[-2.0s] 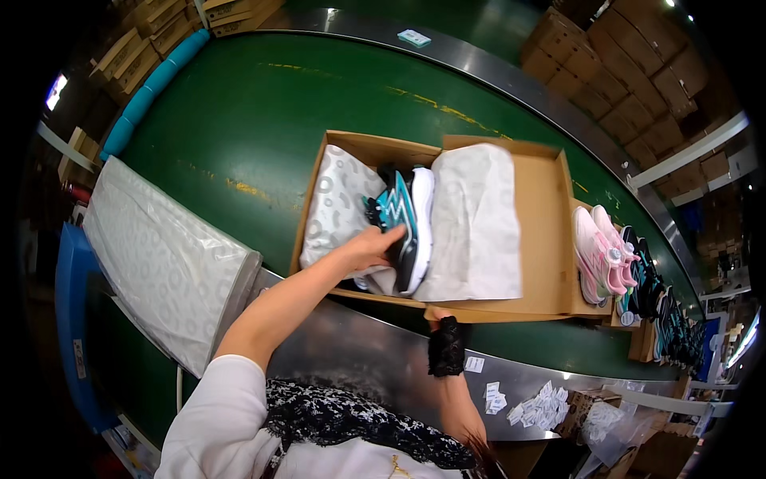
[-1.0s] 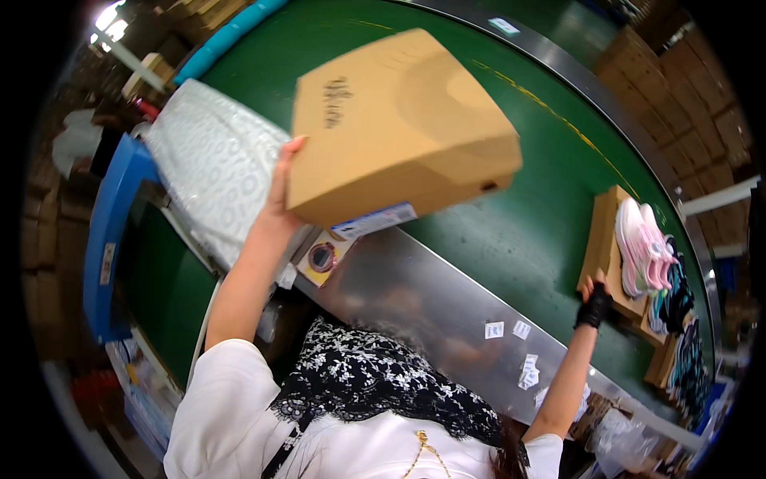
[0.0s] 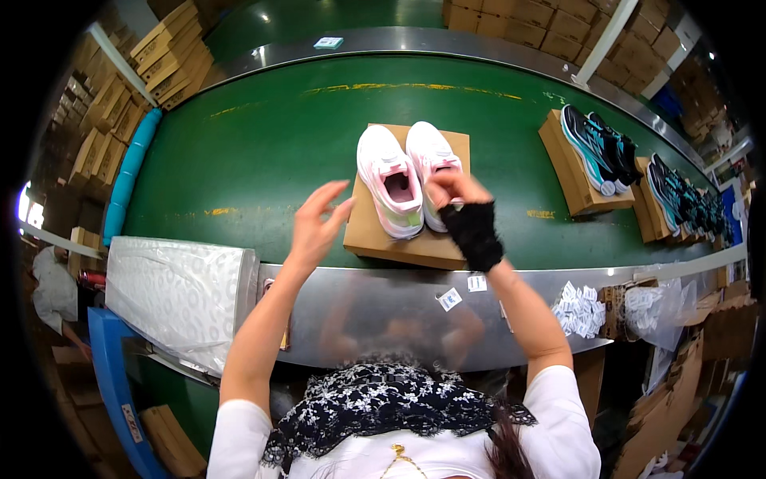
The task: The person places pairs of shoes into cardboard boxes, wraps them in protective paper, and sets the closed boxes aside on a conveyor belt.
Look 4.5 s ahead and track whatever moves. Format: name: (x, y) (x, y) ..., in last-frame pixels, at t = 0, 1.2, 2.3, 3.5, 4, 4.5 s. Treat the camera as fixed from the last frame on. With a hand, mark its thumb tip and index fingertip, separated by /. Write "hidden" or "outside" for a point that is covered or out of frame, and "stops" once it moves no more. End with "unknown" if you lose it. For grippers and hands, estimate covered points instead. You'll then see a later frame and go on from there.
pink and white sneaker: (389, 180) (328, 303) (343, 323) (350, 332) stops
pink and white sneaker: (434, 170) (394, 298) (416, 318) stops
small white sachet: (449, 299) (449, 299) (461, 300) (350, 175) hidden hidden
white patterned wrapping paper: hidden hidden hidden (171, 308) (312, 185) (397, 166)
left hand: (350, 203)/(344, 188) (311, 310)/(306, 302) (313, 237)/(308, 238) (134, 261)/(146, 263) (408, 199)/(395, 159) (265, 196)/(248, 203)
right hand: (427, 195)/(429, 184) (427, 323)/(421, 313) (478, 285)/(478, 276) (368, 336)/(357, 313) (500, 158)/(505, 159) (586, 221)/(610, 208)

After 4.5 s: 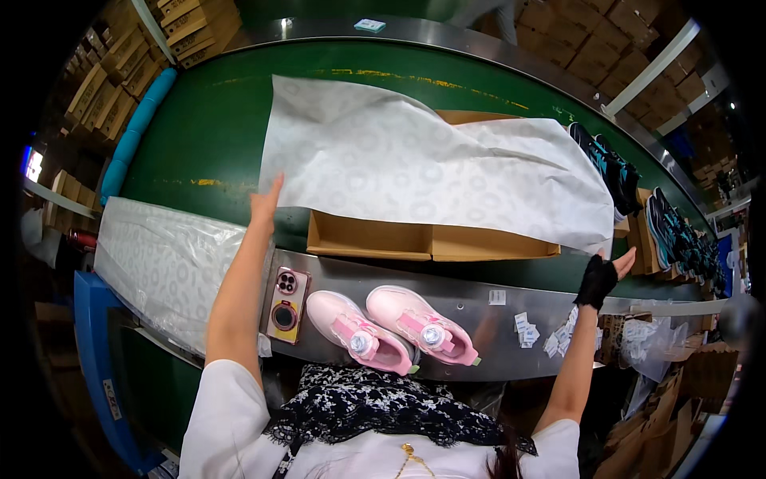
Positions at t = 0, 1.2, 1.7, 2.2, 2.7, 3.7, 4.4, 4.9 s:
brown cardboard shoebox: (401, 234) (401, 234) (401, 234) (401, 234) (401, 234) (385, 187) (278, 189) (165, 386)
pink and white sneaker: (421, 325) (421, 325) (421, 325) (420, 293) (362, 171) hidden hidden hidden
white patterned wrapping paper: (431, 168) (447, 164) (434, 183) (433, 185) (433, 185) hidden hidden hidden
left hand: (282, 176)/(261, 181) (391, 218)/(388, 198) (380, 219)/(371, 190) (392, 305)/(395, 252) (348, 161)/(351, 166) (333, 201)/(331, 208) (194, 241)/(227, 230) (180, 369)/(191, 353)
right hand: (597, 249)/(620, 241) (371, 225)/(372, 205) (508, 293)/(515, 284) (463, 296)/(444, 305) (429, 279)/(422, 270) (430, 247)/(421, 225) (492, 261)/(500, 236) (493, 292)/(491, 291)

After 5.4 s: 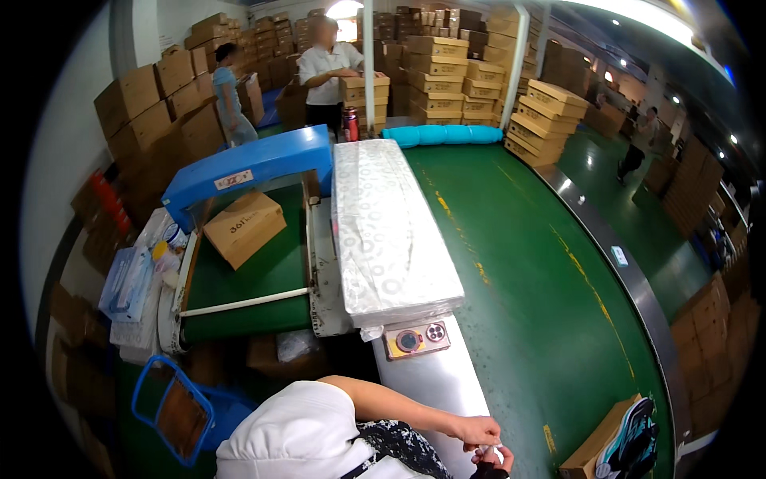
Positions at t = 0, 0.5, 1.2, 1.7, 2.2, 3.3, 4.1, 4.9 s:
brown cardboard shoebox: (602, 445) (611, 453) (588, 434) (588, 434) (588, 434) (568, 398) (561, 391) (600, 383)
black and teal sneaker: (626, 441) (625, 431) (578, 404) (581, 405) (560, 391) (466, 382) stops
black and teal sneaker: (646, 450) (644, 454) (618, 440) (605, 436) (593, 442) (480, 444) stops
small white sachet: (485, 451) (466, 401) hidden hidden hidden (525, 395) (523, 394) hidden
left hand: (499, 442)/(491, 445) (474, 396)/(469, 403) (574, 385)/(583, 376) (607, 387)/(614, 382) (553, 365)/(569, 355) (530, 401)/(533, 385) (392, 274)/(388, 255) (574, 294)/(571, 301)
right hand: (483, 445)/(480, 447) (586, 468)/(581, 474) (592, 455)/(599, 451) (620, 430)/(622, 430) (564, 453)/(580, 445) outside (517, 475)/(520, 472) (514, 395)/(556, 375)

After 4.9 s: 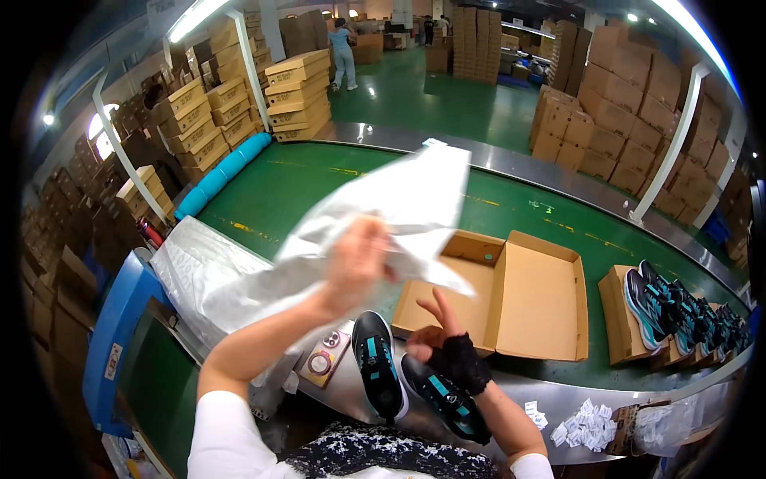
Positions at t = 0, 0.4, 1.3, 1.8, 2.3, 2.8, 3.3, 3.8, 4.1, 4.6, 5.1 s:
brown cardboard shoebox: (473, 293) (473, 293) (473, 293) (473, 293) (473, 293) (473, 293) (473, 293) (473, 293) (473, 293) (473, 293) (446, 233)
black and teal sneaker: (378, 365) (378, 365) (377, 357) (426, 312) (502, 273) hidden hidden hidden hidden hidden hidden
black and teal sneaker: (445, 398) (445, 398) (445, 398) (445, 398) (445, 398) (445, 398) (445, 398) (447, 396) (447, 380) (411, 262) (443, 273)
white patterned wrapping paper: (347, 245) (427, 266) (506, 281) (502, 267) (470, 275) (465, 250) (455, 272) (454, 263) (454, 263) (454, 263) (470, 248)
left hand: (381, 232)/(384, 238) (464, 316)/(468, 283) (390, 290)/(393, 290) (356, 280)/(354, 279) (348, 274)/(345, 273) (424, 293)/(426, 274) (420, 323)/(414, 305) (425, 410)/(456, 380) (426, 393)/(436, 359) (399, 281)/(392, 267) (423, 274)/(426, 285)
right hand: (421, 343)/(442, 294) (569, 293)/(570, 293) (370, 417)/(378, 405) (469, 350)/(478, 348) (509, 299)/(515, 300) (414, 315)/(415, 296) (510, 358)/(519, 350) (490, 415)/(487, 420) (499, 401)/(492, 401) (478, 387)/(475, 388) (482, 326)/(485, 325)

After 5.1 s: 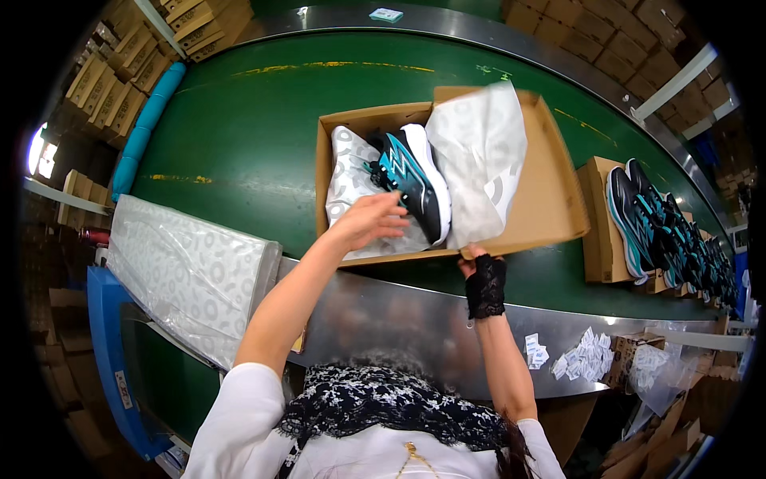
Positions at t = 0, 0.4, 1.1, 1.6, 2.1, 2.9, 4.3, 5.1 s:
brown cardboard shoebox: (413, 182) (383, 190) (250, 216) (188, 388) hidden hidden hidden hidden
brown cardboard shoebox: (604, 223) (604, 223) (604, 223) (604, 223) (604, 223) (506, 235) (436, 178) (436, 178)
black and teal sneaker: (627, 224) (627, 224) (627, 224) (627, 224) (627, 224) (498, 233) (422, 321) (364, 347)
black and teal sneaker: (649, 214) (649, 214) (649, 214) (649, 214) (649, 214) (565, 238) (496, 324) (450, 369)
small white sachet: hidden hidden hidden (523, 328) (394, 324) (400, 258) hidden hidden
left hand: (386, 189)/(394, 198) (334, 212)/(335, 210) (181, 304)/(199, 282) (171, 384)/(184, 373) (399, 302)/(408, 304) (407, 247)/(412, 223) (430, 260)/(435, 243) (362, 367)/(357, 357)
right hand: (471, 249)/(473, 242) (451, 256)/(434, 233) (536, 288)/(540, 268) (524, 330)/(530, 322) (461, 299)/(473, 282) (446, 289)/(438, 276) (513, 266)/(522, 256) (475, 289)/(474, 253)

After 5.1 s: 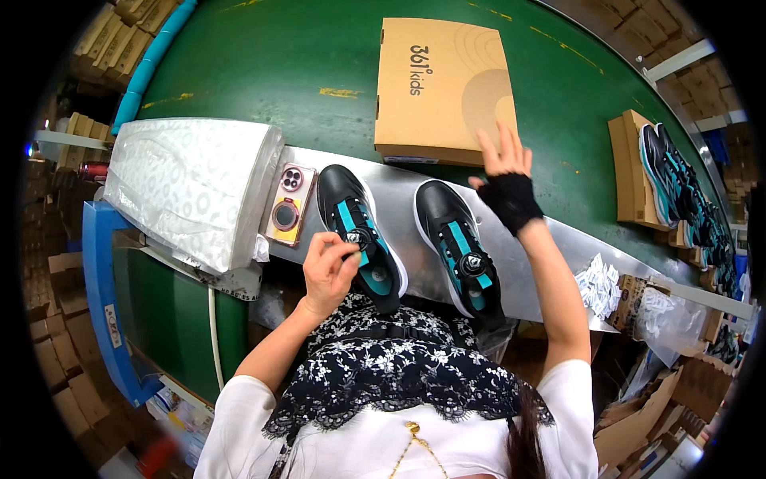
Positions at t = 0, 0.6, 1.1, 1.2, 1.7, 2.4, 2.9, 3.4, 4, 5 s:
brown cardboard shoebox: (443, 91) (463, 103) (481, 81) (493, 73) (472, 40) stops
black and teal sneaker: (360, 237) (365, 237) (365, 237) (365, 237) (365, 237) (400, 206) (388, 215) (388, 215) (388, 215) (559, 92)
white patterned wrapping paper: hidden hidden hidden hidden hidden (198, 177) (218, 117) (469, 133) (530, 120) (433, 84)
left hand: (357, 254)/(352, 240) (396, 120)/(377, 96) (384, 128)/(372, 111) (386, 111)/(372, 87) (360, 92)/(359, 92) (212, 189)/(209, 190) (287, 19)/(290, 25) (417, 121)/(408, 83) (349, 110)/(348, 112) (274, 50)/(267, 48)
right hand: (481, 181)/(481, 140) (548, 91)/(563, 76) (630, 114)/(622, 107) (612, 153)/(610, 147) (521, 188)/(513, 187) (431, 217)/(418, 184) (418, 165)/(412, 123) (628, 159)/(627, 158) (504, 228)/(522, 202) (580, 94)/(583, 89)

